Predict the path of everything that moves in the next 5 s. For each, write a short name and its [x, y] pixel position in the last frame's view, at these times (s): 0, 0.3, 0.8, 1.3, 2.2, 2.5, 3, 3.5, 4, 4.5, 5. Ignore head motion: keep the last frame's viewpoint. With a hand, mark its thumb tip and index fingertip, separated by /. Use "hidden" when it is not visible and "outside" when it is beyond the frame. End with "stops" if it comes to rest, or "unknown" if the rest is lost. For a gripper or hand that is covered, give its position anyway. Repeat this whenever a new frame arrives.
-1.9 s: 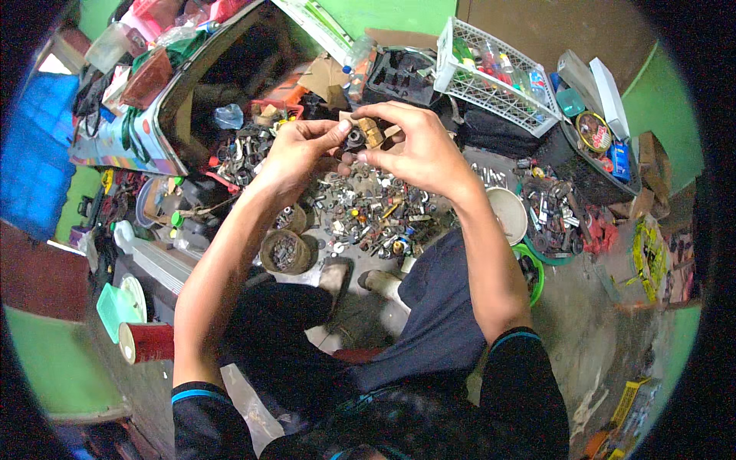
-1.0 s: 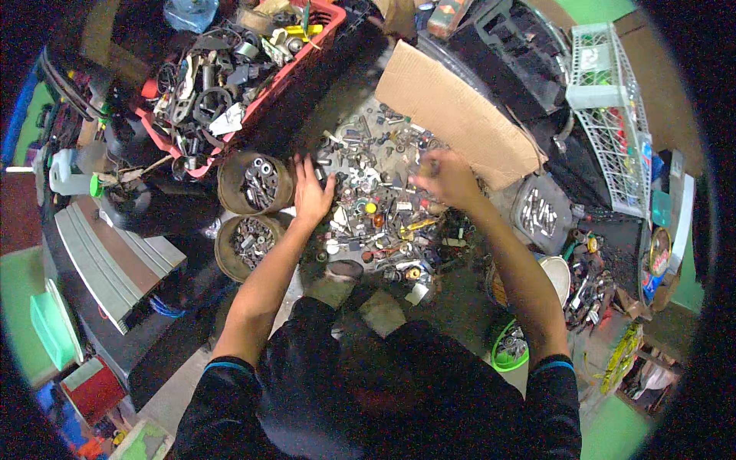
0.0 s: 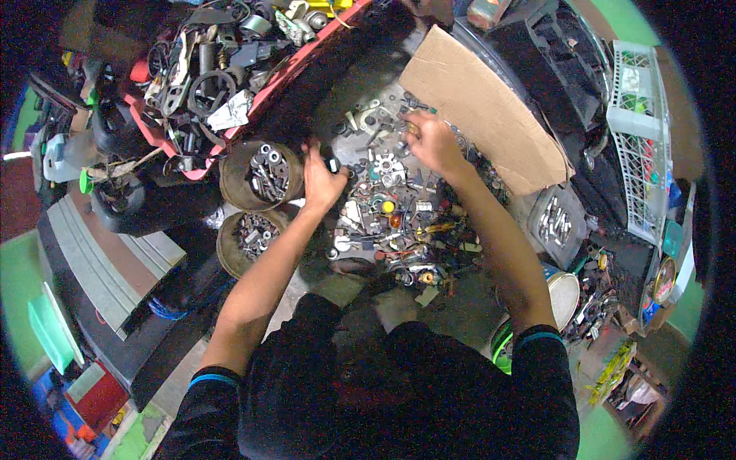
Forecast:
brown cylindrical metal part: [412, 128] [437, 137] [478, 154] [469, 174] [451, 209] [451, 209] hidden hidden hidden hidden hidden
handful of mixed small hardware: [398, 228] [398, 228] [398, 228] [398, 228] [410, 245] [415, 243] [435, 210] [442, 180] [442, 180] [442, 180] hidden
bunch of dark nuts and bolts: hidden hidden hidden hidden hidden hidden hidden [407, 237] [410, 228] [411, 237] [446, 193]
left hand: [341, 167]/[313, 138] [346, 153]/[322, 123] [394, 181]/[396, 150] [383, 196]/[383, 165] [385, 230]/[359, 193] [404, 233]/[382, 201] [425, 208]/[413, 182] [361, 196]/[349, 166] [402, 232]/[383, 197] [412, 246]/[391, 206] [428, 201]/[434, 171]
right hand: [408, 133]/[406, 118] [424, 149]/[415, 132] [465, 155]/[469, 142] [441, 193]/[447, 175] [454, 240]/[471, 241] [459, 232]/[457, 231] [464, 204]/[443, 198] [471, 250]/[494, 236] [419, 236]/[451, 225] [421, 250]/[418, 244] [459, 211]/[465, 179]

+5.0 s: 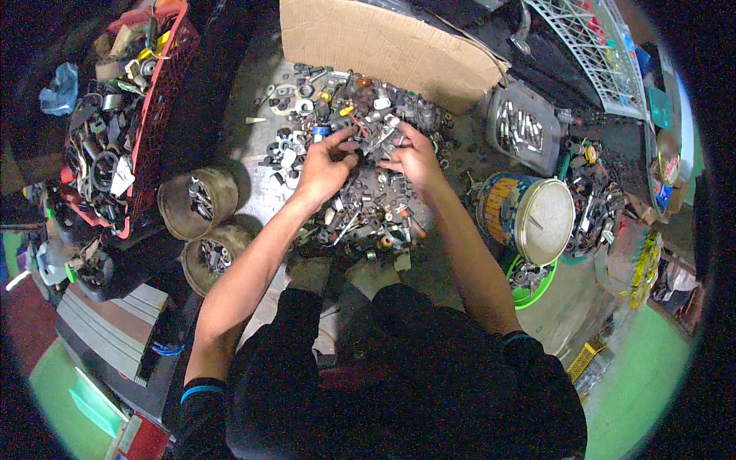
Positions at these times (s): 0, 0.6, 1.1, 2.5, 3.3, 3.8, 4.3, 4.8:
cream plastic strip piece: [394, 125] [394, 125] [400, 112] [421, 89] [413, 82] [420, 88] [421, 108] [429, 113]
white connector with red wire: hidden hidden hidden [364, 95] [365, 95] [368, 84] [334, 77] [359, 135]
left hand: [352, 159]/[350, 127] [309, 160]/[283, 126] [314, 160]/[304, 136] [331, 116]/[333, 102] [342, 102]/[347, 92] [365, 94]/[384, 85] [329, 88]/[328, 73] [359, 135]/[357, 153]
right hand: [391, 156]/[388, 121] [421, 133]/[426, 105] [409, 128]/[418, 119] [420, 101]/[424, 100] [403, 104]/[410, 90] [418, 109]/[423, 101] [418, 125]/[419, 114] [422, 127]/[428, 114]

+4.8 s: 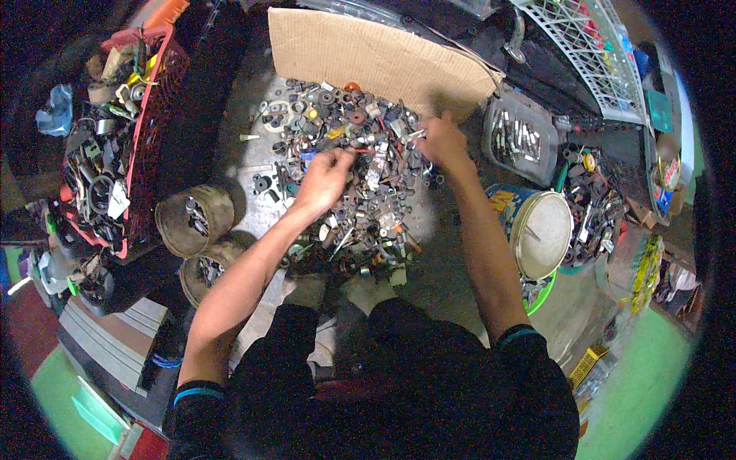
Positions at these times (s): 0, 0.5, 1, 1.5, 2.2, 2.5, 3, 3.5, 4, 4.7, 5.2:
cream plastic strip piece: [416, 135] [440, 124] [319, 74] [83, 84] hidden hidden hidden hidden hidden hidden hidden
white connector with red wire: [352, 152] [293, 149] [196, 151] [66, 145] [73, 143] [73, 135] hidden hidden hidden hidden hidden
left hand: [352, 153]/[350, 170] [374, 176]/[366, 168] [190, 183]/[205, 179] [64, 152]/[72, 165] [59, 148]/[62, 152] [59, 158]/[44, 153] [249, 213]/[247, 202] [311, 230]/[311, 224] [333, 230]/[336, 224] [333, 236]/[333, 231] [331, 236]/[334, 230]
right hand: [416, 140]/[423, 127] [433, 136]/[432, 138] [316, 98]/[312, 103] [91, 93]/[95, 98] [154, 96]/[153, 81] [251, 122]/[241, 102] [449, 190]/[445, 172] [367, 168]/[337, 129] [376, 194]/[364, 144] [377, 190]/[372, 139] [386, 182]/[376, 139]

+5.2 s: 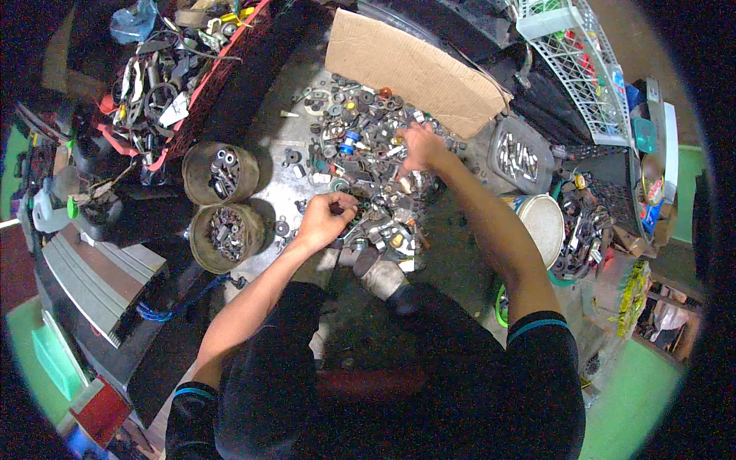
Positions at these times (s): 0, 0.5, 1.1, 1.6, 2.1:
flat gray metal bracket: hidden hidden [391, 157] [400, 154] [414, 142]
left hand: [351, 212]/[354, 208] [353, 215]/[355, 210] [357, 213]/[359, 208] [353, 207]/[355, 200] [353, 167]/[351, 164]
right hand: [404, 177]/[399, 139] [405, 179]/[395, 146] [405, 184]/[391, 151] [405, 170]/[402, 145] [403, 149]/[404, 138]

